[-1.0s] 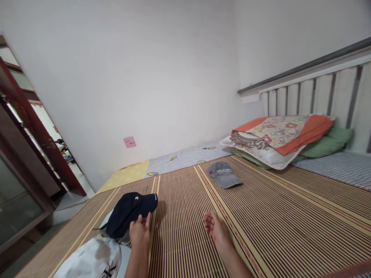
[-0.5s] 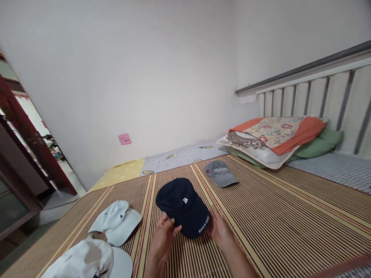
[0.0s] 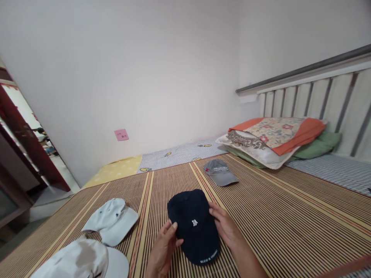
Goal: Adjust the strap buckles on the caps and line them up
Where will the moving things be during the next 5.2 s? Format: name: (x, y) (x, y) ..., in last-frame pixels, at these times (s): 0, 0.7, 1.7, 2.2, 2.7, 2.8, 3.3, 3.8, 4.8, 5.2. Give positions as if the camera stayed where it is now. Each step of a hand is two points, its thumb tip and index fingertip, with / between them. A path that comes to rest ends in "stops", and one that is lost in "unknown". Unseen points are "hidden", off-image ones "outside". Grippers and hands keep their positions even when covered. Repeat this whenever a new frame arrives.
navy baseball cap: (194, 224) (195, 240) (197, 240) (194, 238) (193, 243) (192, 245) (191, 242) (193, 240) (196, 233) (199, 231)
left hand: (178, 222)/(177, 219) (179, 232)/(179, 237) (182, 240)/(181, 245) (186, 234)/(182, 239) (176, 247)/(169, 252) (176, 247)/(171, 251) (175, 243)/(173, 246) (182, 234)/(183, 236) (185, 227)/(187, 233) (186, 227)/(186, 232)
right hand: (208, 209)/(205, 203) (208, 213)/(201, 214) (203, 208)/(199, 216) (200, 209)/(199, 218) (197, 233)/(207, 248) (192, 235)/(199, 254) (194, 268)/(195, 260) (198, 226)/(194, 225) (199, 226)/(195, 221) (207, 206)/(203, 202)

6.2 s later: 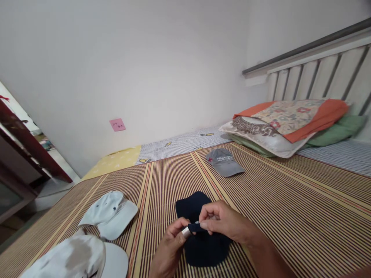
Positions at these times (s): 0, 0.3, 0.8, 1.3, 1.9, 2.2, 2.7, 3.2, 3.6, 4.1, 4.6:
left hand: (188, 230)/(189, 232) (189, 226)/(193, 234) (189, 226)/(194, 236) (193, 229)/(193, 238) (194, 231)/(194, 240) (195, 227)/(193, 237) (191, 223)/(191, 230) (194, 227)/(194, 235) (190, 226)/(191, 233) (194, 228)/(194, 233) (194, 228)/(191, 227)
right hand: (201, 225)/(202, 228) (202, 227)/(203, 231) (200, 230)/(203, 231) (202, 234)/(203, 236) (200, 233)/(202, 235) (197, 228)/(200, 231) (205, 225)/(205, 228) (201, 222)/(204, 229) (213, 222)/(215, 226) (208, 225)/(209, 230) (206, 223)/(209, 228)

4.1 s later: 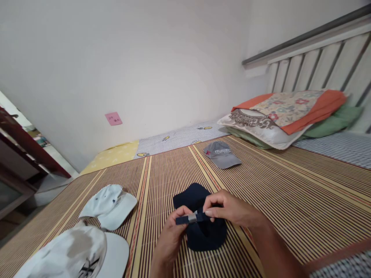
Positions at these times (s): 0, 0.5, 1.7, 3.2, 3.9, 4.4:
left hand: (191, 217)/(192, 221) (191, 217)/(189, 216) (192, 220)/(191, 215) (187, 215)/(188, 217) (190, 222)/(187, 213) (191, 222)/(186, 212)
right hand: (205, 214)/(205, 219) (203, 212)/(206, 217) (197, 214)/(202, 219) (207, 199)/(207, 199) (202, 216)/(195, 216) (204, 216)/(195, 214)

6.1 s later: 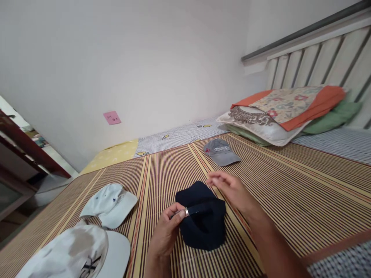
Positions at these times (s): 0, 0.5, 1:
right hand: (214, 179)/(210, 177) (206, 207)/(206, 209) (209, 203)/(211, 203)

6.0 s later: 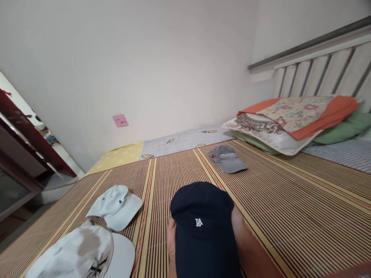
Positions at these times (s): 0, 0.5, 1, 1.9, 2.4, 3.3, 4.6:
navy baseball cap: (203, 230) (202, 226) (204, 227) (204, 229) (209, 228) stops
right hand: (216, 196)/(215, 207) (221, 187)/(208, 188) (220, 185)/(203, 185) (215, 188)/(200, 193) (219, 187)/(206, 189) (222, 184)/(208, 187) (222, 183)/(208, 189)

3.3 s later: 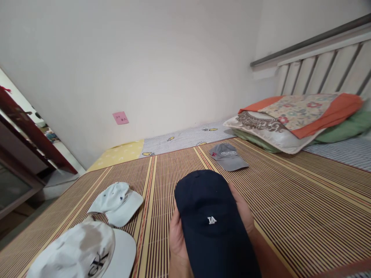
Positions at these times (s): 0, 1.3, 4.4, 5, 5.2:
navy baseball cap: (213, 223) (212, 224) (169, 224) (161, 221) (167, 215)
left hand: (180, 201)/(195, 193) (172, 204)/(188, 190) (149, 211)/(161, 202) (134, 214)/(151, 203) (142, 209)/(153, 196)
right hand: (222, 181)/(209, 184) (222, 180)/(208, 186) (195, 205)/(188, 205) (182, 214)/(177, 202) (188, 205)/(184, 193)

